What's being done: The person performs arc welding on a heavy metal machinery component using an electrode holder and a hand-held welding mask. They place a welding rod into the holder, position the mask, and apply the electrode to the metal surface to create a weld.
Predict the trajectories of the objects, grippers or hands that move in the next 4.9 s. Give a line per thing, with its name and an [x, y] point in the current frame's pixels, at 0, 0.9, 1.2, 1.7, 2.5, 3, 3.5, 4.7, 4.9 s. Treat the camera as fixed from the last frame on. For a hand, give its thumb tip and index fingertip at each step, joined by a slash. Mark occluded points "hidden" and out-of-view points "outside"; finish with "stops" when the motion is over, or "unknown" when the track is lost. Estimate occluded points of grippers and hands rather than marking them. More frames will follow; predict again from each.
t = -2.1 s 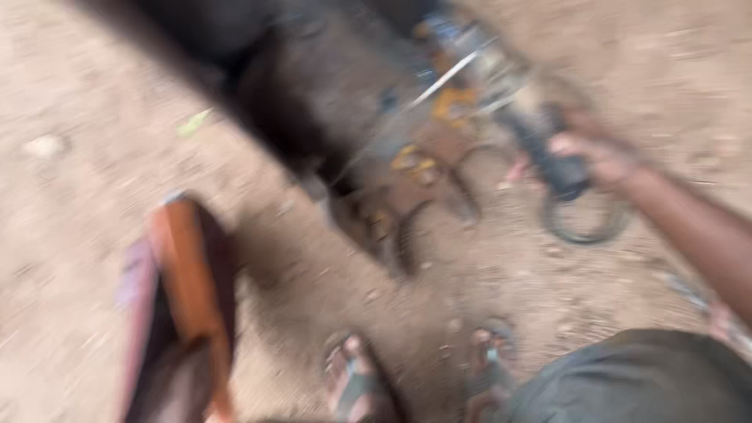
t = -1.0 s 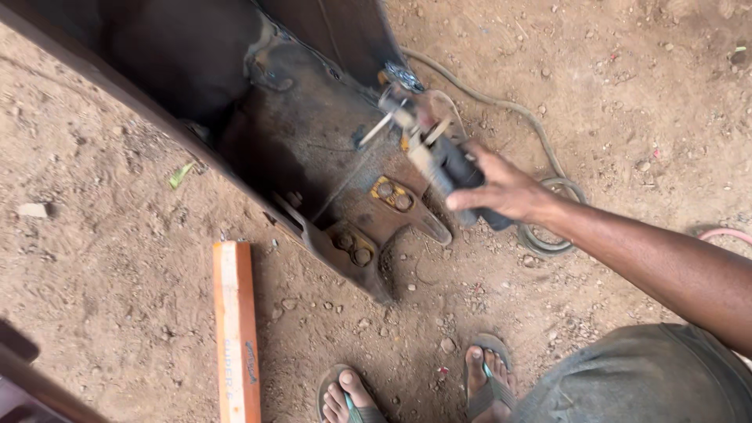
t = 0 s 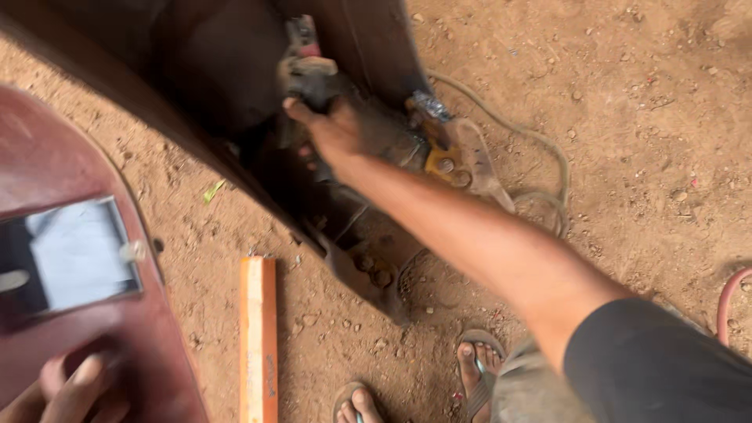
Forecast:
red hand-held welding mask: [65, 261] [222, 121] [237, 118] [251, 106] [346, 102] [341, 102] [344, 103] [302, 94] [261, 76]
black-handled electrode holder: [310, 82] [318, 113] [335, 111] hidden hidden hidden hidden hidden hidden
left hand: [118, 321]/[134, 336] [225, 193]/[233, 195] [243, 180]/[258, 183] [276, 167]/[287, 198] [349, 153]/[353, 188] [347, 153]/[349, 189] [348, 156]/[352, 187] [317, 151]/[329, 182] [285, 139]/[301, 177]
right hand: [286, 101]/[302, 104] [317, 119]/[326, 103] [344, 108]/[349, 97] [355, 117]/[353, 96] [388, 110]/[393, 91] [383, 108]/[390, 90] [386, 111]/[394, 95] [362, 130]/[368, 115] [342, 119]/[350, 103]

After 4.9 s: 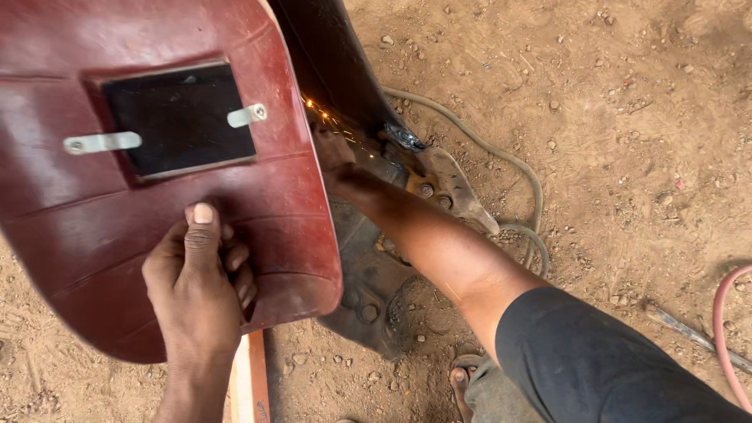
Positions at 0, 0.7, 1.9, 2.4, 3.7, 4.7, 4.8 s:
red hand-held welding mask: [170, 147] [209, 151] [170, 148] [248, 154] [168, 141] [212, 151] [190, 145]
left hand: [208, 210]/[234, 247] [236, 215]/[258, 246] [203, 205]/[235, 235] [264, 215]/[283, 243] [193, 202]/[232, 230] [235, 208]/[263, 238] [217, 204]/[248, 232]
right hand: [307, 153]/[314, 136] [320, 148]/[322, 132] [320, 138]/[328, 141] [323, 159]/[326, 148] [317, 129]/[320, 116] [313, 149]/[316, 132] [311, 141]/[315, 123]

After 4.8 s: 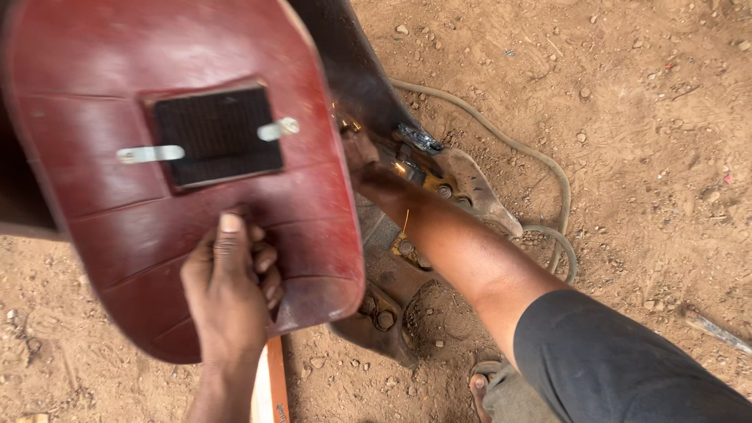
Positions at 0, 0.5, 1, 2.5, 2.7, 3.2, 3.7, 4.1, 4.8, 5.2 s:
red hand-held welding mask: [200, 159] [209, 161] [276, 168] [249, 165] [250, 167] [233, 163] [189, 135] [167, 129] [191, 136] [238, 140]
left hand: [228, 216]/[260, 244] [239, 219]/[267, 245] [286, 228]/[305, 255] [264, 225]/[289, 250] [266, 225]/[291, 251] [254, 214]/[280, 243] [224, 162]/[252, 207] [217, 149]/[248, 187] [233, 161]/[256, 200] [267, 173]/[281, 208]
right hand: [322, 147]/[326, 128] [326, 151]/[329, 139] [337, 151]/[341, 136] [325, 165]/[326, 146] [324, 153]/[328, 134] [323, 160]/[327, 142] [321, 158]/[329, 140] [328, 171]/[335, 143] [332, 162]/[332, 118] [333, 167]/[329, 130]

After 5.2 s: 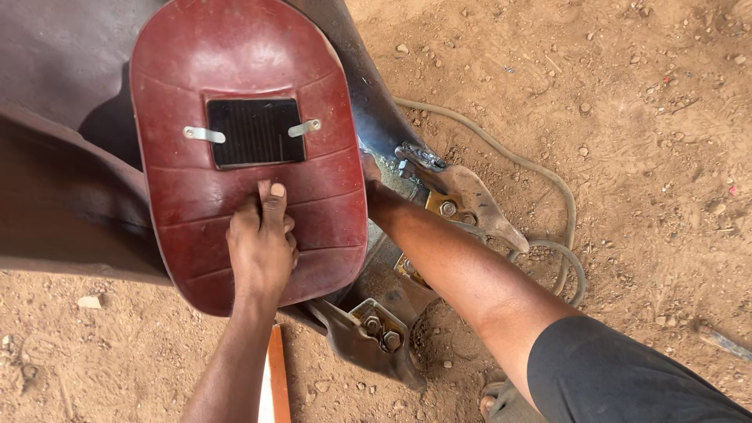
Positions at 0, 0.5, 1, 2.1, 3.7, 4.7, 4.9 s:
red hand-held welding mask: [250, 153] [256, 159] [218, 140] [259, 153] outside outside outside
black-handled electrode holder: hidden hidden hidden hidden [379, 155] [235, 224] [278, 226]
long orange electrode box: [275, 378] [275, 378] [275, 378] [275, 378] [275, 378] [275, 378] outside
left hand: [276, 183]/[287, 216] [279, 185]/[289, 224] [246, 167]/[265, 202] [278, 186]/[292, 215] outside outside [299, 418]/[262, 421]
right hand: [332, 184]/[330, 151] [330, 184]/[325, 153] [329, 174]/[324, 146] [330, 178]/[326, 151] [433, 116]/[381, 150] [287, 225]/[258, 193] [337, 247]/[306, 196]

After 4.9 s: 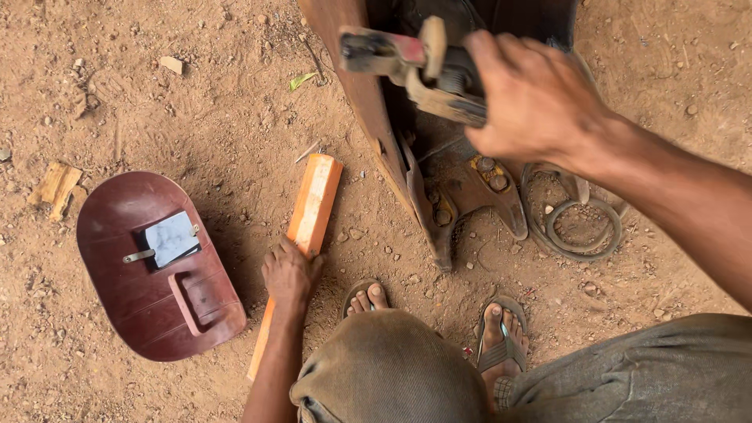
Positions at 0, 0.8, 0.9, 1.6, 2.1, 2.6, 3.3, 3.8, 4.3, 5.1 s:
red hand-held welding mask: [161, 264] [161, 264] [161, 264] [161, 264] [161, 264] [161, 264] [161, 264] [161, 264] [242, 181] outside
black-handled electrode holder: [437, 71] [626, 78] [638, 74] [705, 67] outside [688, 71] [691, 67] outside outside [530, 145]
long welding rod: hidden hidden hidden [254, 106] [377, 65] [426, 110] [494, 104] [730, 158] [719, 37] [511, 45]
long orange electrode box: [296, 256] [346, 248] [339, 253] [306, 285] stops
left hand: [321, 258]/[287, 246] [355, 184]/[344, 184] [346, 189]/[338, 188] outside [366, 127]/[375, 102] [469, 92]/[516, 27] [448, 109]/[493, 32] [197, 207]/[186, 185] [174, 245]/[168, 242] [457, 23]/[430, 63]
right hand: [485, 122]/[489, 51] [615, 164]/[665, 87] [620, 167]/[670, 94] [668, 157]/[706, 97] [730, 137]/[695, 79] [690, 175]/[644, 109] [664, 164]/[680, 95] outside outside [516, 189]/[570, 106]

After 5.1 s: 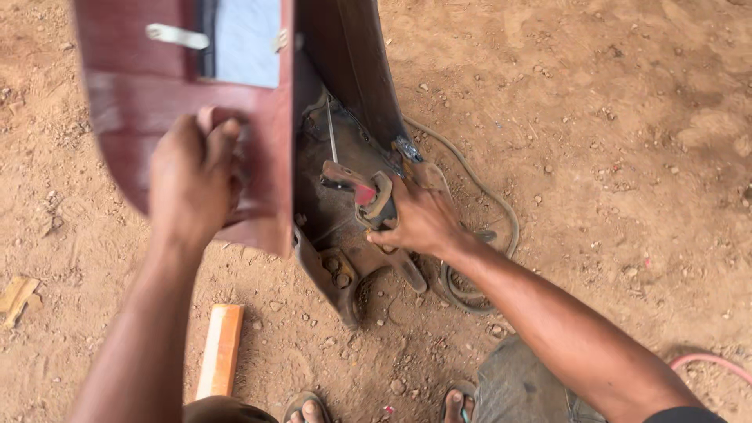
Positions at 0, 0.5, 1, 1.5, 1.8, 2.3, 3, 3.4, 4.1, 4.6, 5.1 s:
red hand-held welding mask: [194, 94] [225, 86] [242, 93] [318, 115] [321, 118] [276, 103] [236, 99] [288, 102] [254, 85] [239, 87] [302, 112]
black-handled electrode holder: [370, 200] [369, 176] [365, 174] [403, 171] [409, 157] [421, 132] [412, 136] [385, 172] [357, 172] [354, 171] [373, 184]
long welding rod: [333, 135] [340, 116] [339, 121] [360, 107] [373, 97] [397, 80] [372, 92] hidden hidden hidden hidden
left hand: [229, 123]/[229, 146] [251, 130]/[245, 150] [257, 139]/[247, 152] [302, 157]/[290, 165] [308, 156]/[297, 166] [277, 139]/[273, 150] [254, 126]/[245, 141] [279, 146]/[270, 154] [263, 133]/[250, 149] [253, 136]/[246, 151] [290, 157]/[279, 166]
right hand: [371, 236]/[388, 169] [371, 214]/[394, 157] [365, 208]/[390, 152] [373, 176]/[399, 145] [385, 160]/[406, 137] [392, 152]/[411, 129] [386, 168]/[408, 134] [355, 202]/[388, 144] [353, 209]/[375, 148] [356, 205]/[378, 148] [345, 206]/[374, 170]

